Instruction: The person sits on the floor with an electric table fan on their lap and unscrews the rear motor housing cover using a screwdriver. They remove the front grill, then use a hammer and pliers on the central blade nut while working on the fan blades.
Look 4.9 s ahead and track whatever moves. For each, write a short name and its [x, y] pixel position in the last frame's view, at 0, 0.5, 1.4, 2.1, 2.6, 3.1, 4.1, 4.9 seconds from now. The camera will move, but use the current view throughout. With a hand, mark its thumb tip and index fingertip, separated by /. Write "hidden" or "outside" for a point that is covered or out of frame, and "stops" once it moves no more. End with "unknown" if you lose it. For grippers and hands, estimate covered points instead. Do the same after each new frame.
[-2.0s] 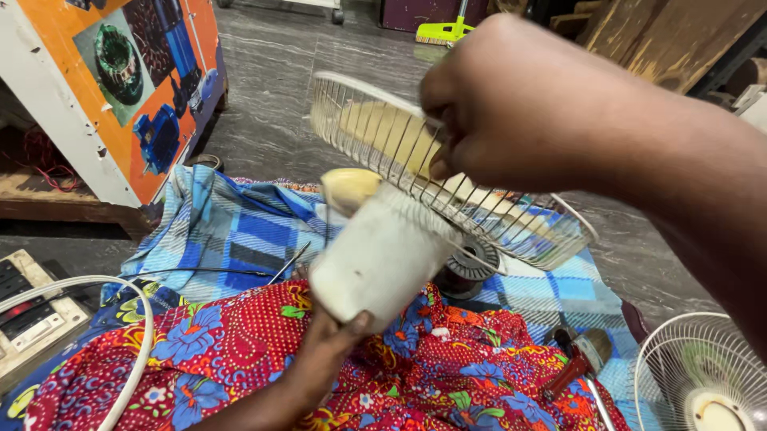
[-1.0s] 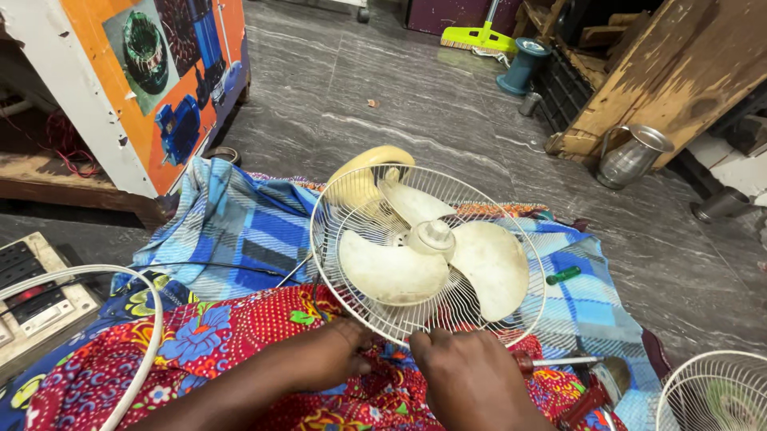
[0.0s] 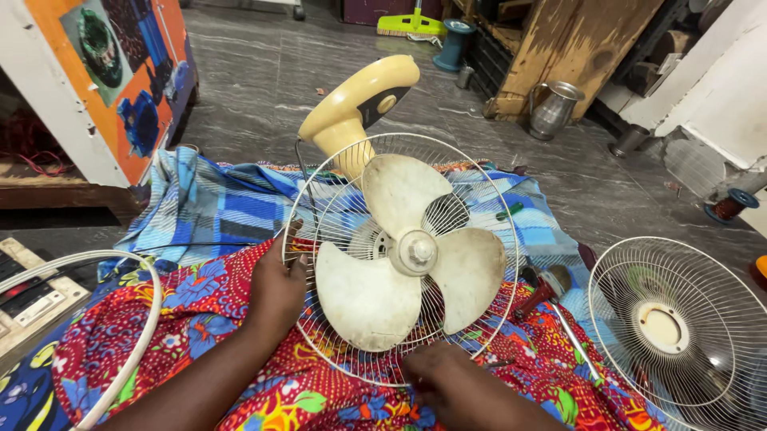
red-handled screwdriver: [491, 364] [491, 364] [428, 366] [539, 349] stops
right hand: [421, 402]/[419, 385] [459, 287]/[461, 223] [453, 384]/[435, 358] [403, 344]/[406, 341] [430, 323]/[427, 321] [456, 283]/[485, 234] [402, 340]/[397, 348] [421, 304]/[441, 251]

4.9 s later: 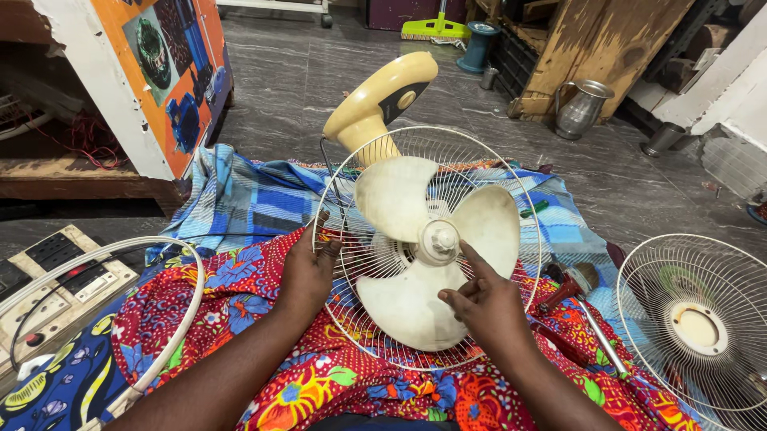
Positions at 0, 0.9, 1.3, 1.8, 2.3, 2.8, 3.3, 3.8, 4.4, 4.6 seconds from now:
left hand: [342, 238]/[332, 218] [355, 261]/[331, 215] [349, 249]/[332, 218] [359, 264]/[332, 217] [369, 282]/[312, 194] [381, 324]/[374, 230] [440, 347]/[403, 238] [443, 336]/[409, 246] [437, 339]/[407, 245] [444, 344]/[412, 251]
right hand: [442, 298]/[463, 246] [437, 252]/[447, 233] [435, 240]/[452, 237] [439, 254]/[438, 221] [446, 255]/[444, 236] [449, 261]/[442, 243] [435, 264]/[445, 250] [430, 246]/[465, 235] [434, 247]/[454, 244] [432, 242]/[463, 241]

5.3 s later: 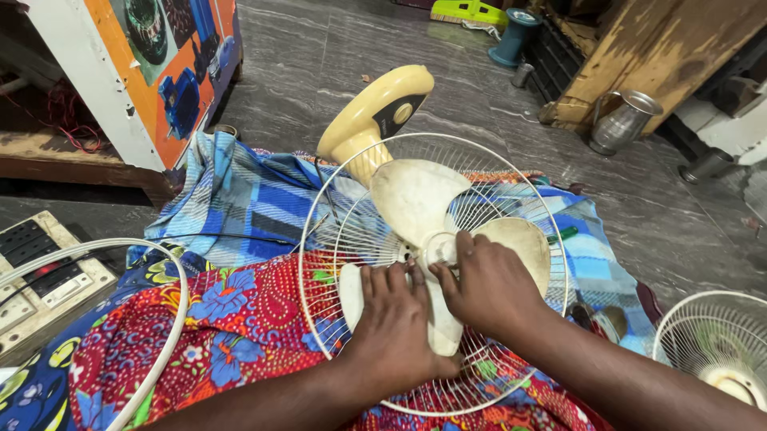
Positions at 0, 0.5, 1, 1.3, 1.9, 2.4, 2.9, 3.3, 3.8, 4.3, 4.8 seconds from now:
yellow table fan with white blades: [427, 242] [420, 242] [421, 242] [421, 240] [420, 242] [419, 242] [409, 238] [396, 225] [415, 247] [423, 270] [424, 268]
white plastic blade nut cap: [442, 251] [436, 252] [441, 251] [441, 250] [437, 255] [597, 235] [532, 332] [532, 332] [532, 332] hidden hidden
red-handled paintbrush: [609, 323] [609, 323] [609, 323] [609, 323] [609, 323] [609, 323] [602, 331] [599, 334] [712, 291] hidden hidden
left hand: [456, 369]/[408, 267] [452, 368]/[399, 267] [450, 365]/[399, 267] [451, 366]/[397, 266] [448, 365]/[397, 267] [449, 364]/[397, 264] [423, 348]/[392, 264] [404, 316]/[376, 237] [392, 367]/[395, 258] [422, 398]/[408, 269] [438, 379]/[407, 292]
right hand: [432, 263]/[465, 253] [445, 235]/[468, 266] [471, 201]/[481, 242] [456, 224]/[474, 260] [433, 283]/[428, 217] [581, 237]/[602, 220] [561, 283]/[564, 283] [555, 357]/[569, 365] [660, 346]/[697, 343] [607, 376]/[630, 378] [588, 378]/[604, 375]

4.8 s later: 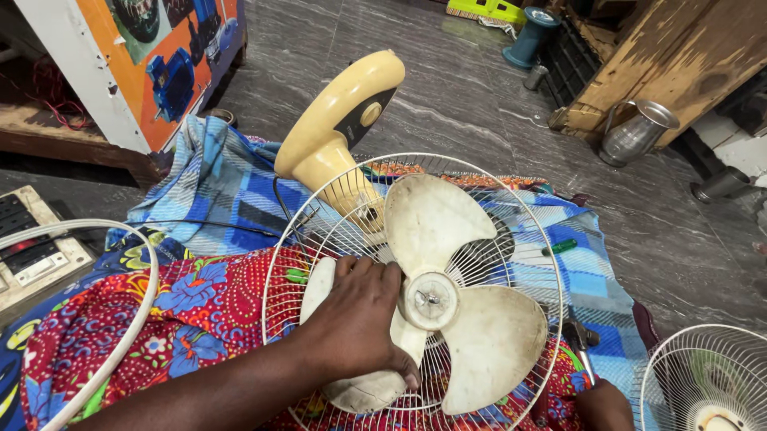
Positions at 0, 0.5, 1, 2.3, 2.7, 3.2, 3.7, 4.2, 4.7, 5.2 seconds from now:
claw hammer with steel shaft: [585, 357] [647, 362] [551, 391] [488, 402] [485, 399] [499, 402] [500, 388] [488, 392] [479, 400] [506, 418]
left hand: [413, 389]/[391, 296] [428, 367]/[393, 310] [431, 356]/[390, 304] [434, 364]/[393, 317] [433, 377]/[388, 311] [417, 372]/[392, 330] [425, 384]/[397, 372] [428, 392]/[396, 384] [428, 387]/[397, 379] [429, 387]/[397, 375]
right hand: [576, 394]/[593, 393] [627, 373]/[622, 396] [562, 387]/[554, 426] [516, 384]/[520, 423] [515, 379]/[510, 415] [521, 373]/[519, 418] [520, 372]/[518, 410] [518, 378]/[512, 411] [514, 384]/[511, 416] [516, 372]/[510, 405]

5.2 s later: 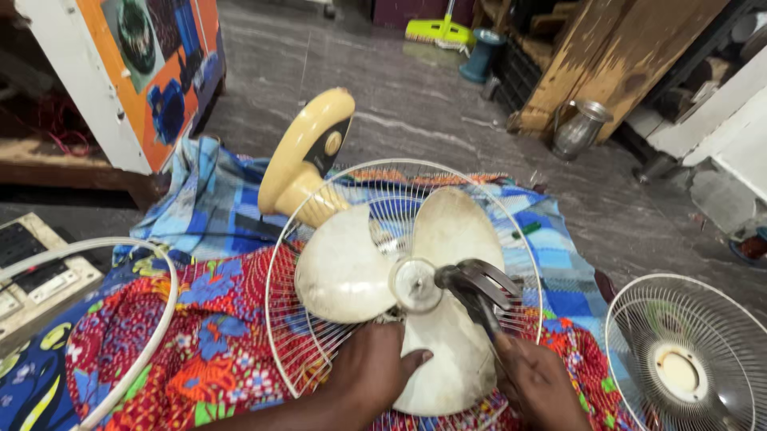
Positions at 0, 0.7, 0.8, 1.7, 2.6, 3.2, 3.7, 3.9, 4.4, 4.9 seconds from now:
claw hammer with steel shaft: [484, 309] [486, 308] [490, 307] [492, 303] [467, 302] [478, 305] [512, 294] [504, 304] [529, 304] [515, 299]
left hand: [427, 358]/[397, 354] [399, 315]/[391, 262] [406, 331]/[395, 255] [434, 344]/[378, 307] [416, 337]/[400, 321] [404, 336]/[387, 309] [377, 304]/[368, 299] [370, 314]/[362, 292] [442, 377]/[399, 374] [382, 333]/[367, 246]
right hand: [502, 340]/[501, 370] [504, 338]/[502, 375] [507, 337]/[503, 373] [511, 337]/[512, 382] [491, 342]/[489, 371] [494, 344]/[498, 380] [527, 327]/[521, 372] [516, 332]/[507, 379] [542, 331]/[520, 378] [521, 335]/[515, 379]

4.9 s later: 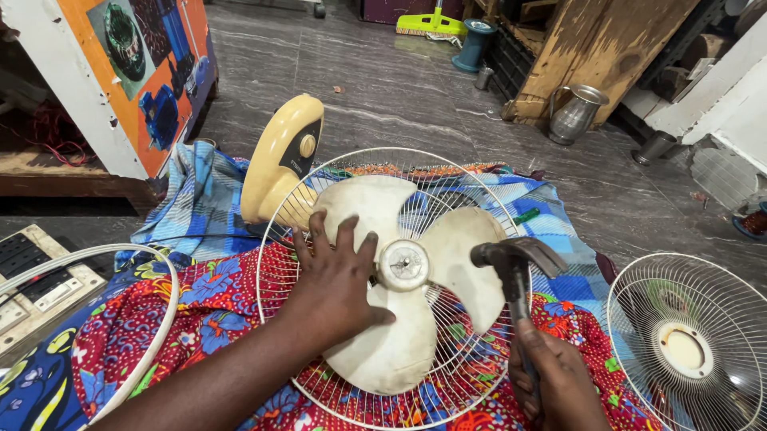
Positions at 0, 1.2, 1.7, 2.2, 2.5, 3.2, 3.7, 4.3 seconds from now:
yellow table fan with white blades: [388, 257] [390, 254] [395, 260] [399, 265] stops
claw hammer with steel shaft: [516, 285] [500, 280] [474, 293] [476, 302] [487, 300] [482, 303] [480, 306] [476, 309]
left hand: [384, 325]/[366, 240] [394, 244]/[356, 244] [391, 243]/[363, 238] [387, 245]/[370, 251] [384, 245]/[369, 252] [380, 247]/[367, 257] stops
right hand: [524, 320]/[520, 364] [512, 316]/[511, 362] [489, 328]/[499, 368] [495, 336]/[506, 378] [501, 339]/[511, 379] [506, 350]/[513, 382] [497, 347]/[509, 383] [505, 356]/[508, 391]

